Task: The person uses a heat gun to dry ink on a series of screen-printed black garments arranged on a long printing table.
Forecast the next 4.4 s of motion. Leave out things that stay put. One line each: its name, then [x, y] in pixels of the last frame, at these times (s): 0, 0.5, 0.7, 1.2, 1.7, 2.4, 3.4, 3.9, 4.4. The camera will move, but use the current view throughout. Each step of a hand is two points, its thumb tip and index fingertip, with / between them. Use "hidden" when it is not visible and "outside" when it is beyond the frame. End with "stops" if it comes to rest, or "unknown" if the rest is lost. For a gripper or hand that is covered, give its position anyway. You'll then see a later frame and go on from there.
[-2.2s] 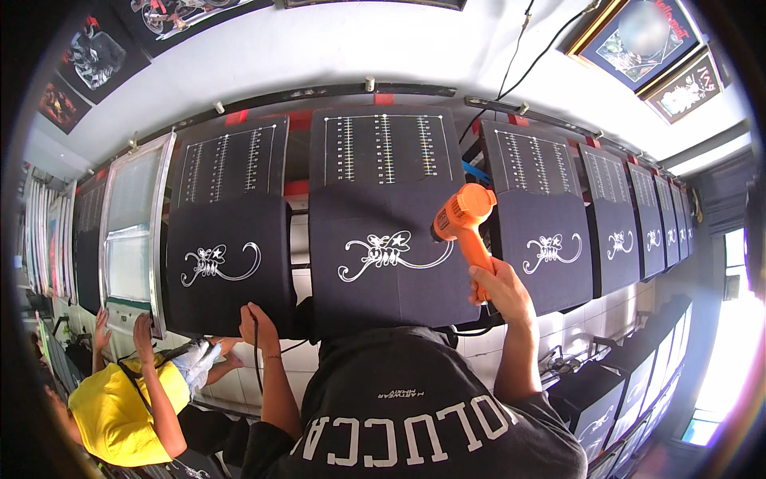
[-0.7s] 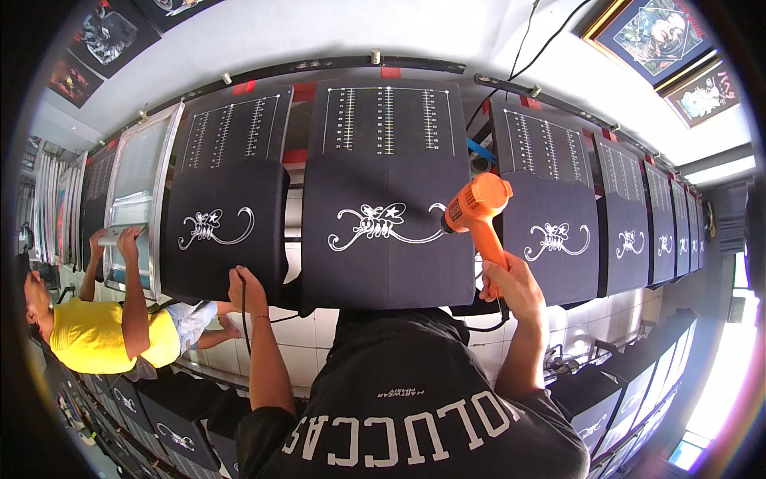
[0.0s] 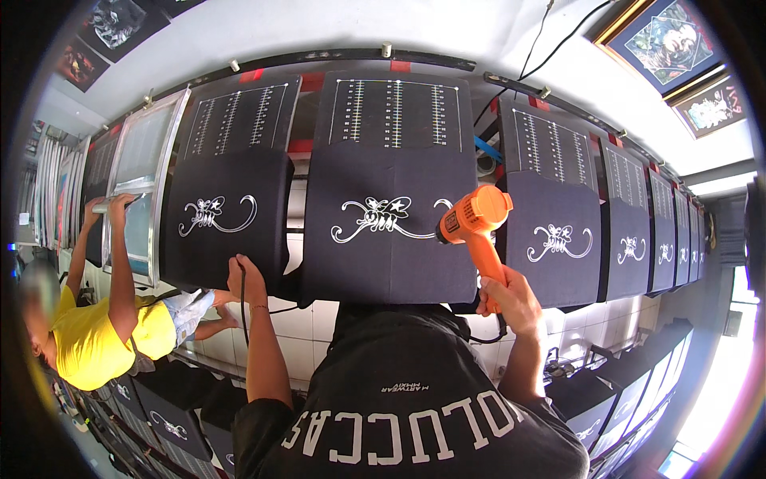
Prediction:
orange heat gun: [478, 223] [459, 224] [453, 223] [437, 215] [420, 208] [409, 204] [400, 197] [432, 197] [436, 183]
right hand: [482, 279]/[481, 284] [467, 283]/[467, 286] [462, 283]/[461, 284] [448, 277]/[448, 276] [429, 267]/[430, 270] [415, 265]/[415, 267] [404, 254]/[408, 258] [436, 253]/[436, 258] [435, 237]/[435, 244]

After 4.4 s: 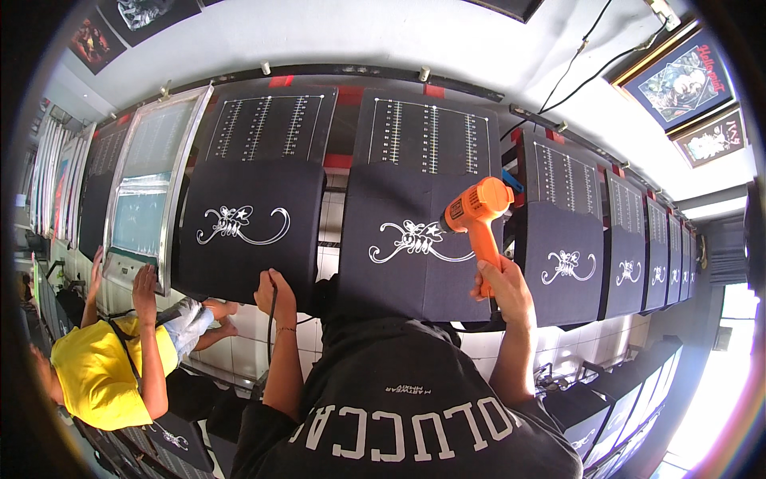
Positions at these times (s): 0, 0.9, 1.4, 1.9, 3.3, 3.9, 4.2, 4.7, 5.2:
orange heat gun: [480, 213] [460, 221] [447, 214] [437, 207] [431, 215] [423, 232] [429, 239] [411, 248] [395, 238]
black power cord: [272, 307] [273, 308] [274, 308] [275, 307] [232, 312] [216, 299] stops
left hand: [273, 270]/[274, 277] [271, 271]/[274, 281] [272, 271]/[275, 280] [272, 270]/[275, 280] [230, 272]/[235, 282] [212, 259]/[216, 267] stops
right hand: [478, 263]/[475, 268] [464, 276]/[462, 280] [454, 268]/[452, 272] [445, 259]/[444, 262] [439, 270]/[439, 274] [436, 289]/[434, 289] [442, 295]/[439, 295] [424, 309]/[422, 305] [412, 295]/[411, 293]

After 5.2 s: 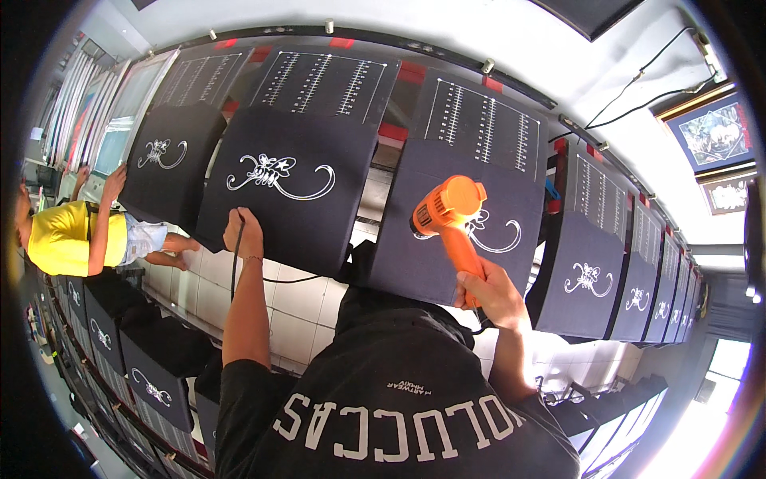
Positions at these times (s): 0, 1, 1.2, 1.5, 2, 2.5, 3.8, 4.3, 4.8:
orange heat gun: [451, 214] [456, 215] [450, 214] [473, 223] [509, 233] [561, 238] [420, 197] [294, 133] [337, 190]
black power cord: [236, 249] [236, 249] [235, 248] [235, 249] [233, 247] [232, 248] [188, 252] [159, 229] [163, 224]
left hand: [240, 208]/[241, 217] [241, 207]/[241, 216] [240, 206]/[240, 215] [240, 207]/[241, 217] [239, 207]/[240, 217] [238, 207]/[239, 216] [191, 215]/[195, 221] [162, 197]/[166, 205] [167, 195]/[169, 202]
right hand: [458, 274]/[456, 273] [458, 277]/[454, 274] [452, 277]/[450, 275] [478, 282]/[475, 282] [504, 287]/[501, 290] [546, 276]/[539, 283] [411, 262]/[412, 253] [277, 186]/[289, 191] [308, 246]/[316, 254]

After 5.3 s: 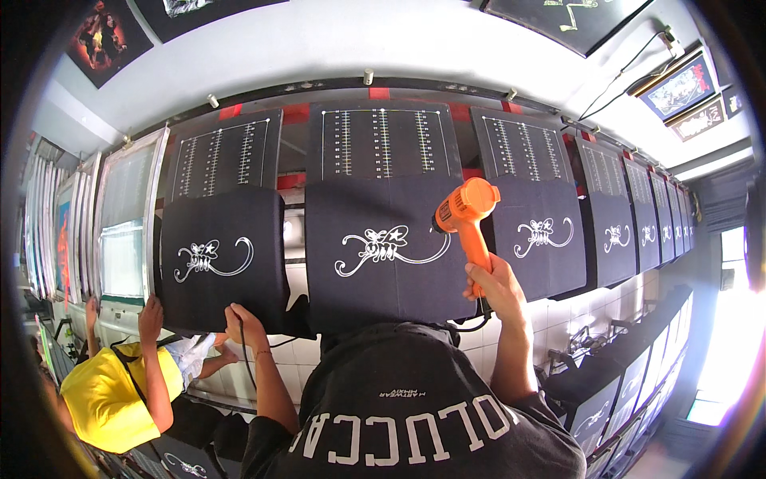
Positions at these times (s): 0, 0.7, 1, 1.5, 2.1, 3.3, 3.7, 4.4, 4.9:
orange heat gun: [467, 214] [461, 214] [470, 211] [478, 218] [481, 232] [487, 227] [471, 246] [452, 248] [433, 243]
right hand: [469, 265]/[470, 268] [466, 265]/[468, 269] [470, 262]/[472, 265] [478, 267]/[479, 271] [485, 285]/[485, 287] [494, 277]/[491, 279] [485, 298]/[483, 296] [470, 303]/[468, 299] [453, 299]/[451, 294]

